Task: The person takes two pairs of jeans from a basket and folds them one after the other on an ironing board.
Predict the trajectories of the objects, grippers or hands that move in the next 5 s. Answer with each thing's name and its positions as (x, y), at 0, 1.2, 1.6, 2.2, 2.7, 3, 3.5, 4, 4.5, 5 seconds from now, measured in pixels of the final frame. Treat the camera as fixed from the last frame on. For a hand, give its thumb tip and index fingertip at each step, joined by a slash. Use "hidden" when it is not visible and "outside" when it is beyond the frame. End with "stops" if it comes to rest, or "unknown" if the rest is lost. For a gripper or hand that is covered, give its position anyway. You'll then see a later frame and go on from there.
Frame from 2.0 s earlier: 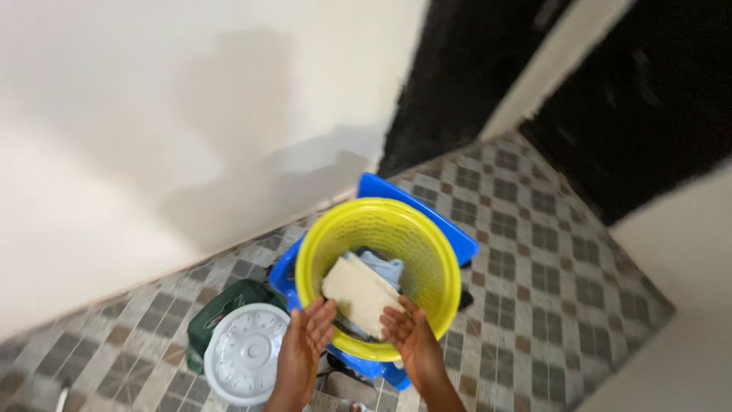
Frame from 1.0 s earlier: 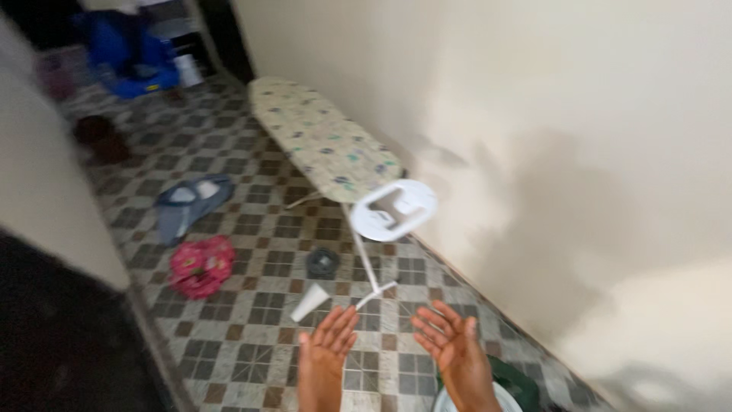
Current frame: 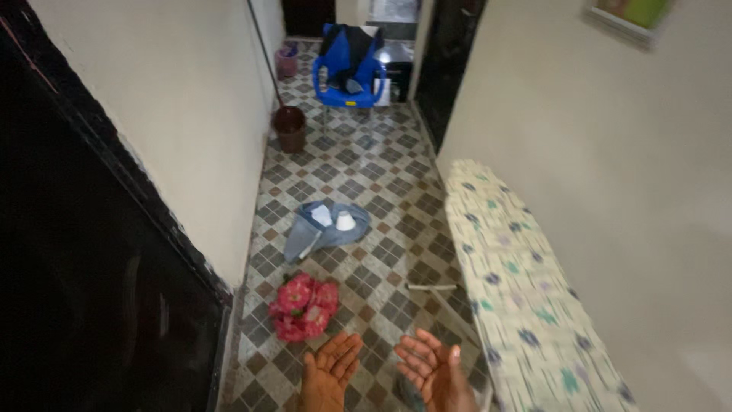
light blue jeans: (324, 229) (324, 229) (324, 229) (320, 225) (337, 210) (335, 200) (351, 193) (371, 196) (410, 213) (467, 247)
left hand: (305, 351)/(341, 336) (296, 130)/(313, 138) (279, 117)/(293, 122) (271, 127)/(283, 131) (288, 158)/(303, 165) (310, 155)/(317, 159) (335, 138)/(329, 135) (366, 97)/(368, 100) (410, 99)/(416, 102) (464, 133)/(468, 145)
right hand: (457, 341)/(420, 334) (357, 154)/(347, 165) (321, 164)/(320, 171) (303, 189)/(305, 191) (311, 167)/(310, 170) (323, 165)/(325, 167) (346, 118)/(340, 127) (381, 165)/(392, 138) (450, 195)/(448, 194) (493, 178)/(490, 175)

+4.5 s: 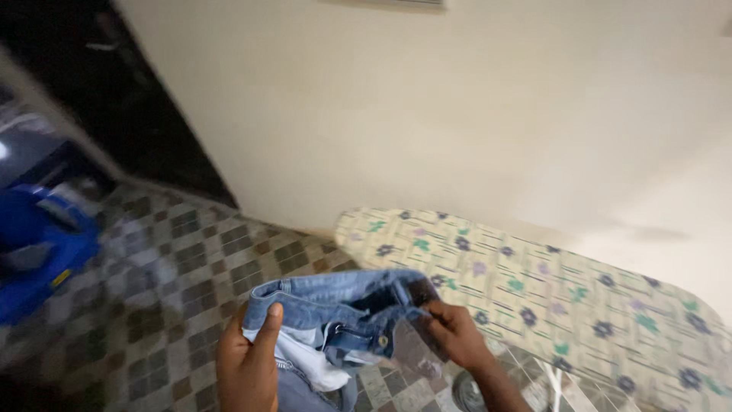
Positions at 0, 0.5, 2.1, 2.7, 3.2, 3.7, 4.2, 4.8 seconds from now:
light blue jeans: (332, 332) (471, 308) (608, 278) (549, 339) (508, 334) (528, 332) (526, 330) (656, 354)
left hand: (275, 309)/(281, 295) (462, 298)/(463, 295) (533, 211)/(539, 203) (409, 259)/(404, 268) (416, 268)/(400, 273) (554, 312)/(560, 290) (663, 407)/(633, 376) outside
right hand: (431, 323)/(422, 320) (546, 310)/(534, 307) (597, 183)/(602, 174) (451, 265)/(455, 256) (580, 351)/(578, 347) outside outside outside

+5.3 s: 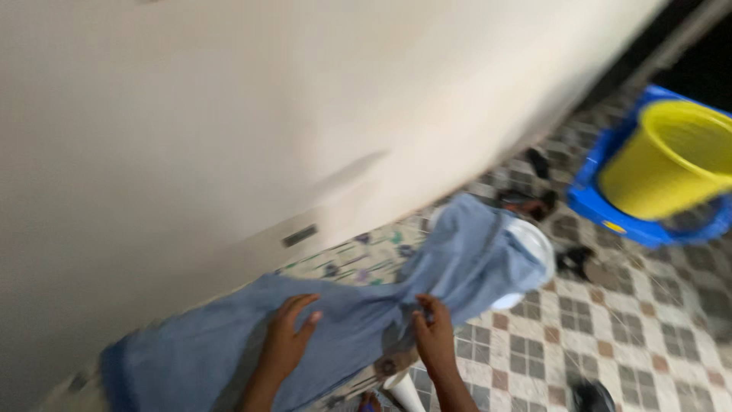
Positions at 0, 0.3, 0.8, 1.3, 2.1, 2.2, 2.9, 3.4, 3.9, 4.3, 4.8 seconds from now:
light blue jeans: (337, 326) (346, 320) (323, 335) (329, 334) (287, 356) (281, 362) (301, 352) (288, 355) (309, 350) (314, 338) (315, 340)
left hand: (317, 313)/(314, 295) (219, 367)/(212, 354) (171, 400)/(158, 382) (176, 410)/(157, 389) outside outside/(162, 390) (208, 372)/(198, 358) (180, 380)/(185, 350) (164, 347)/(175, 349) (155, 348)/(161, 349) (142, 361)/(142, 355)
right hand: (418, 314)/(422, 298) (348, 337)/(345, 327) outside/(215, 411) (199, 405)/(193, 392) (88, 323)/(81, 314) (87, 326)/(80, 318) (89, 349)/(81, 340) (101, 398)/(89, 382) outside outside outside

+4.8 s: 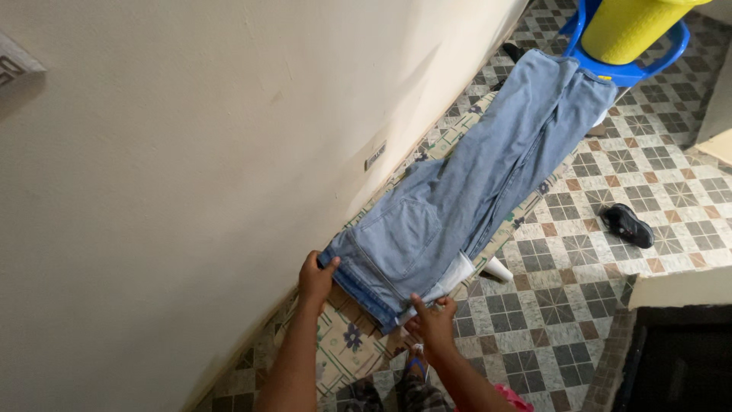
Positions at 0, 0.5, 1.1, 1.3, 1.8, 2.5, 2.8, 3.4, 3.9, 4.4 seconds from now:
light blue jeans: (471, 189) (457, 200) (450, 200) (448, 202) (456, 198) (449, 198) (463, 187) (480, 168) (449, 184) (448, 176)
left hand: (340, 259)/(332, 259) (307, 292)/(297, 288) (405, 320)/(400, 298) (398, 316)/(395, 302) (401, 317)/(397, 308) (464, 261)/(453, 256) (485, 223)/(476, 219) (509, 191)/(499, 186) (493, 177)/(480, 177) (459, 186)/(447, 192)
right hand: (415, 300)/(436, 300) (404, 327)/(422, 307) (449, 254)/(444, 250) (448, 245)/(443, 243) (458, 234)/(454, 230) (490, 205)/(480, 196) (511, 186)/(505, 181) (533, 127)/(532, 119) (523, 96)/(521, 93) (422, 166)/(409, 157)

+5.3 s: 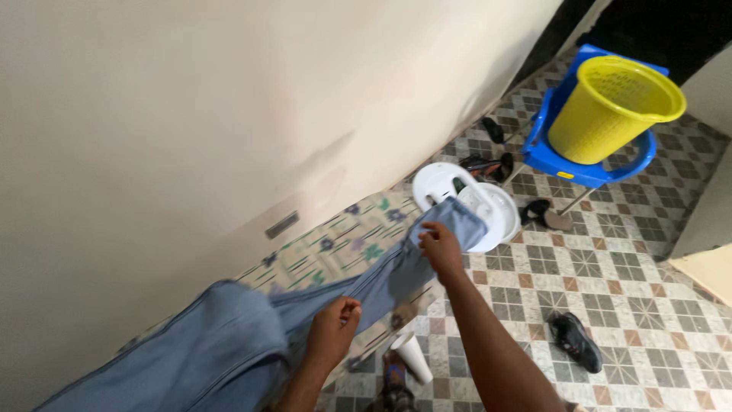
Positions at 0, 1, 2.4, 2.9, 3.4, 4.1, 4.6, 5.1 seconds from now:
light blue jeans: (234, 343) (278, 315) (283, 320) (284, 326) (282, 324) (287, 324) (278, 318) (282, 323)
left hand: (358, 309)/(355, 306) (402, 239)/(382, 226) (346, 242)/(340, 231) (396, 288)/(390, 280) (312, 284)/(311, 282) (272, 269)/(260, 260) (362, 298)/(337, 273) (379, 300)/(352, 273)
right hand: (423, 235)/(423, 224) (457, 152)/(453, 168) (462, 194)/(462, 175) (462, 220)/(461, 205) (477, 216)/(477, 204) (481, 223)/(481, 207) (425, 225)/(420, 207) (447, 200)/(460, 193)

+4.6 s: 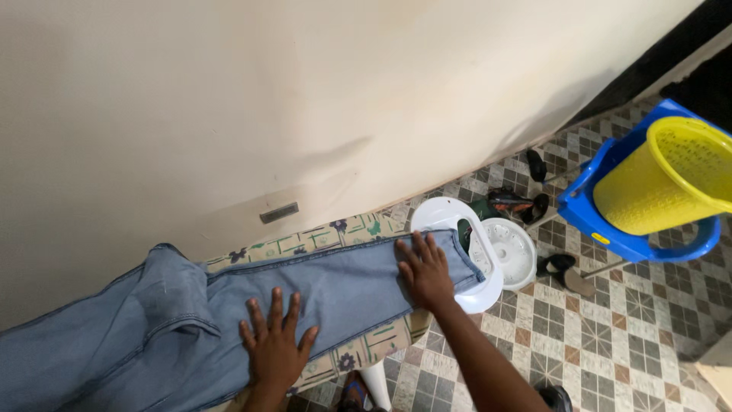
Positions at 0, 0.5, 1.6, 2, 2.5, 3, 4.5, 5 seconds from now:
light blue jeans: (217, 326) (220, 333) (230, 323) (226, 331) (269, 315) (266, 302) (237, 319) (259, 306)
left hand: (313, 328)/(293, 295) (329, 337)/(309, 300) (399, 331)/(402, 298) (372, 307)/(366, 276) (292, 340)/(277, 311) (115, 372)/(136, 365) (411, 319)/(418, 293) (374, 330)/(393, 293)
right hand: (407, 264)/(408, 243) (440, 242)/(457, 238) (469, 239)/(476, 220) (382, 286)/(385, 259) (368, 281)/(372, 252) (211, 323)/(190, 292) (430, 291)/(440, 278) (470, 249)/(471, 238)

